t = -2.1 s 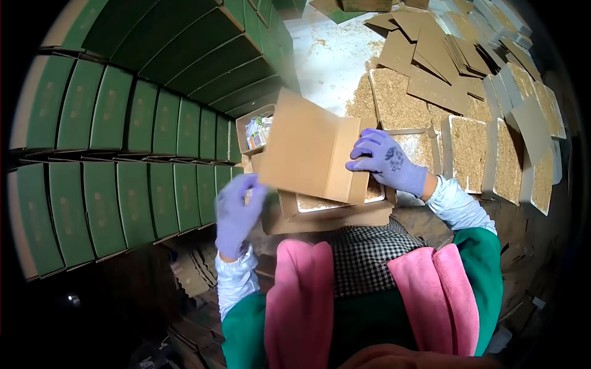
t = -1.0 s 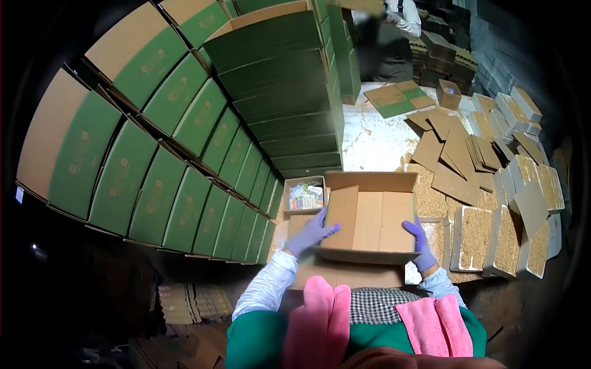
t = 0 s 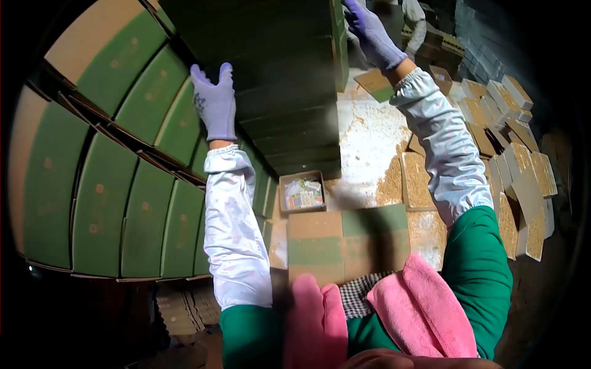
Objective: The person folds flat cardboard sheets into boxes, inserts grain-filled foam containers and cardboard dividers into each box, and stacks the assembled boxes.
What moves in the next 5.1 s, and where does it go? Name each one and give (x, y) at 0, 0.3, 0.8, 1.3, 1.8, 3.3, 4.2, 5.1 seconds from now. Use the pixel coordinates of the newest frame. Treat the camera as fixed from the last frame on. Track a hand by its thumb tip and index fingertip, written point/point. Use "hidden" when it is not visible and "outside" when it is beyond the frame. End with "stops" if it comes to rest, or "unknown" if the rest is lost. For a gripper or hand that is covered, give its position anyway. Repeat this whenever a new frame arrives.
green and brown cardboard box: (346, 242) (351, 247) (382, 244) (382, 249) (365, 252) (348, 249) (374, 246) (375, 237)
grain-filled foam tray: (419, 180) (419, 180) (419, 180) (419, 180) (419, 180) (433, 186) (372, 239) (375, 237)
left hand: (230, 67)/(200, 69) (307, 287)/(299, 260) (309, 267)/(312, 246) (366, 242)/(371, 209) (350, 255)/(350, 230) (314, 256)/(300, 235) (308, 204)/(306, 202) (305, 203)/(296, 203)
right hand: (343, 14)/(347, 0) (393, 283)/(412, 249) (427, 215)/(418, 198) (396, 222)/(414, 194) (414, 229)/(423, 216) (438, 198)/(434, 201) (403, 239)/(408, 225) (442, 181)/(451, 167)

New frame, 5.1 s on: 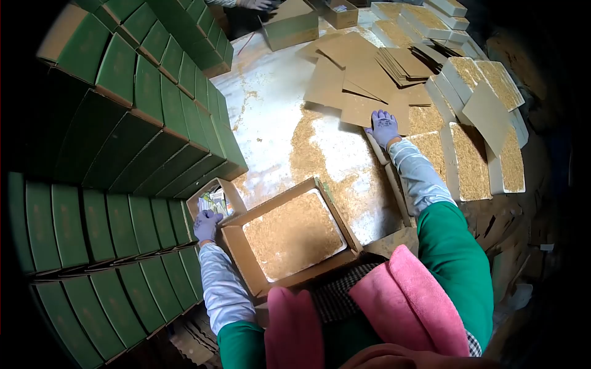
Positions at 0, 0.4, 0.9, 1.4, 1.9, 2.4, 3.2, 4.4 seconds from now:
green and brown cardboard box: (291, 240) (291, 240) (282, 247) (277, 236) outside hidden hidden hidden
green and brown cardboard box: (230, 274) (230, 274) (230, 274) (230, 274) (230, 274) (230, 274) (230, 274) (313, 234)
brown cardboard divider: (374, 111) (300, 148) (284, 251) (280, 243) hidden hidden hidden hidden
small cardboard box of packets: (215, 204) (215, 204) (215, 204) (215, 204) (215, 204) (215, 204) (215, 204) (277, 171)
pile of flattened cartons: (317, 234) (317, 234) (317, 234) (317, 234) (317, 234) (317, 234) (317, 234) (336, 231)
tall stack of green boxes: (125, 143) (125, 143) (125, 143) (125, 143) (125, 143) (125, 143) (111, 137) (131, 138)
small colorful packet: (213, 208) (280, 247) hidden hidden hidden hidden hidden hidden
left hand: (219, 216)/(211, 218) (284, 266)/(275, 254) (273, 280)/(273, 264) (272, 254)/(252, 238) unknown
right hand: (366, 130)/(374, 109) (326, 195)/(311, 177) (307, 276)/(300, 255) (315, 240)/(325, 199) outside unknown

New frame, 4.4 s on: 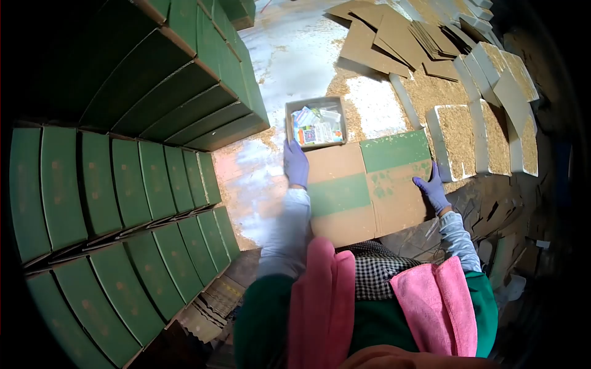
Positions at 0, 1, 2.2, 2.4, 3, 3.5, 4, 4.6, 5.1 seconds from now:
green and brown cardboard box: (369, 189) (470, 217) (427, 192) (403, 198) (380, 191) (394, 181) (400, 191) (401, 181) (401, 181)
grain-filled foam tray: (520, 76) (520, 76) (520, 76) (520, 76) (523, 156) (482, 169) (402, 178) (394, 178) (394, 178)
grey-brown cardboard divider: (513, 101) (513, 101) (513, 101) (513, 101) (513, 101) (513, 101) (513, 101) (513, 101) (533, 120)
small cardboard box of packets: (316, 125) (316, 109) stops
pile of flattened cartons: (369, 193) (368, 212) stops
left hand: (293, 142)/(289, 140) (361, 238)/(370, 208) (313, 201)/(308, 186) (329, 205)/(312, 181) (324, 202)/(305, 178) (350, 170)/(330, 153) (336, 168)/(330, 151) (321, 125)/(309, 121) (321, 121)/(309, 119)
right hand: (415, 179)/(427, 160) (484, 153)/(465, 127) (430, 237)/(424, 198) (353, 265)/(347, 240) (534, 175)/(530, 169) (522, 197)/(518, 177) (441, 176)/(439, 146) (488, 114)/(503, 98) (540, 149)/(544, 128)

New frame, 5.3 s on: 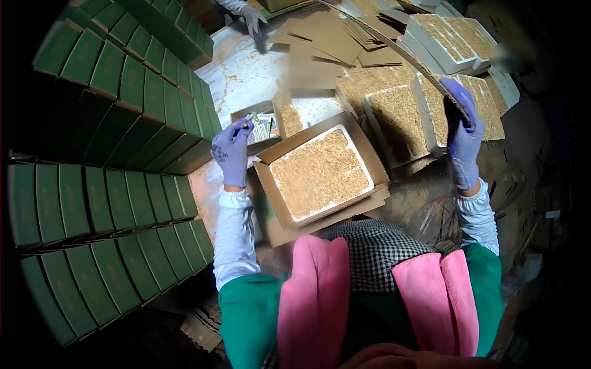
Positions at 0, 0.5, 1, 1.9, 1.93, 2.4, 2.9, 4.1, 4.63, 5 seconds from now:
green and brown cardboard box: (320, 173) (320, 173) (320, 173) (257, 180) (245, 179) (202, 182) stops
green and brown cardboard box: (277, 226) (277, 226) (277, 226) (277, 226) (277, 226) (277, 226) (298, 185) (328, 187) (323, 169) (325, 190)
grey-brown cardboard divider: (406, 57) (312, 180) (322, 178) (244, 192) (232, 192) (194, 191) (199, 186) stops
left hand: (251, 123)/(249, 123) (311, 206)/(304, 180) (310, 198)/(309, 186) (225, 214)/(227, 203) (233, 216)/(233, 206) (277, 227)/(257, 220) (298, 240)/(281, 221) (327, 194)/(326, 178) (272, 197)/(259, 183) (275, 205)/(256, 184)
right hand: (447, 105)/(443, 84) (349, 168)/(345, 167) (340, 163)/(325, 149) (281, 172)/(283, 153) (264, 174)/(267, 155) (217, 174)/(222, 156) (334, 200)/(334, 161) (396, 188)/(399, 156) (326, 212)/(322, 170) (410, 158)/(417, 141)

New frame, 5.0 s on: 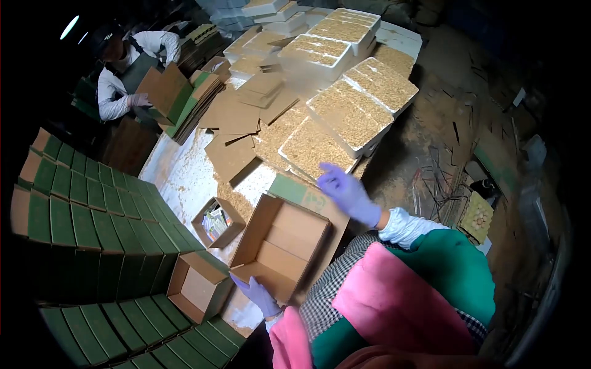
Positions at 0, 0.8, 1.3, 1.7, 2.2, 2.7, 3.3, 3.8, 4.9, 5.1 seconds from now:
green and brown cardboard box: (280, 247) (277, 232) (281, 239) (277, 229) (277, 229) (277, 229) (277, 229) (240, 239) (186, 289) (186, 289)
green and brown cardboard box: (309, 203) (309, 203) (309, 203) (309, 203) (309, 203) (309, 203) (309, 203) (309, 203) (263, 256) (276, 244)
grain-filled foam tray: (349, 114) (305, 165) (266, 236) (271, 229) (252, 218) hidden hidden hidden hidden hidden
brown cardboard divider: (231, 159) (231, 159) (231, 159) (231, 159) (229, 155) (267, 234) (277, 236) (243, 240) (187, 285) (187, 285)
left hand: (252, 277)/(231, 268) (236, 242)/(227, 238) (231, 252)/(223, 244) (223, 229)/(214, 232) (214, 222)/(209, 229) (222, 271)/(207, 262) (263, 253)/(251, 252) (222, 286)/(217, 282) (293, 297)/(266, 288) (309, 292)/(283, 285)
right hand: (321, 186)/(322, 166) (349, 145)/(342, 137) (276, 207)/(274, 184) (291, 198)/(284, 181) (239, 170)/(227, 160) (298, 207)/(294, 213) (298, 219)/(289, 206) (260, 219)/(257, 214) (291, 251)/(287, 233) (339, 232)/(339, 200)

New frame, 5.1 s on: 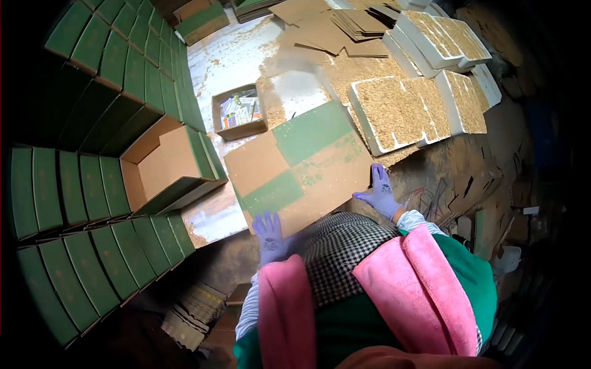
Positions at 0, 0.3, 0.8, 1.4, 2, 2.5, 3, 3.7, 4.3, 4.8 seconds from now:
green and brown cardboard box: (297, 168) (328, 179) (316, 167) (301, 174) (300, 177) (306, 164) (313, 180) (309, 163) stops
grain-filled foam tray: (464, 101) (464, 101) (464, 101) (464, 101) (464, 101) (464, 125) (331, 146) (310, 161) (309, 165) (309, 165)
brown cardboard divider: hidden hidden hidden hidden hidden hidden (366, 48) (366, 48) (359, 41) (325, 59)
small colorful packet: hidden hidden hidden hidden hidden hidden hidden (234, 111) (323, 147) (334, 166)
left hand: (295, 235)/(274, 214) (242, 219)/(222, 199) (298, 165)/(283, 129) (289, 185)/(273, 152) (252, 192)/(233, 172) (260, 173)/(240, 155) (254, 157)/(242, 144) (239, 123)/(229, 121) (326, 169)/(319, 156) (257, 153)/(238, 132)
right hand: (358, 193)/(377, 165) (383, 151)/(397, 123) (332, 145)/(348, 98) (349, 151)/(344, 137) (434, 123)/(448, 110) (478, 144)/(472, 137) (361, 128)/(368, 101) (329, 142)/(330, 129) (370, 50)/(368, 49) (379, 79)/(369, 70)

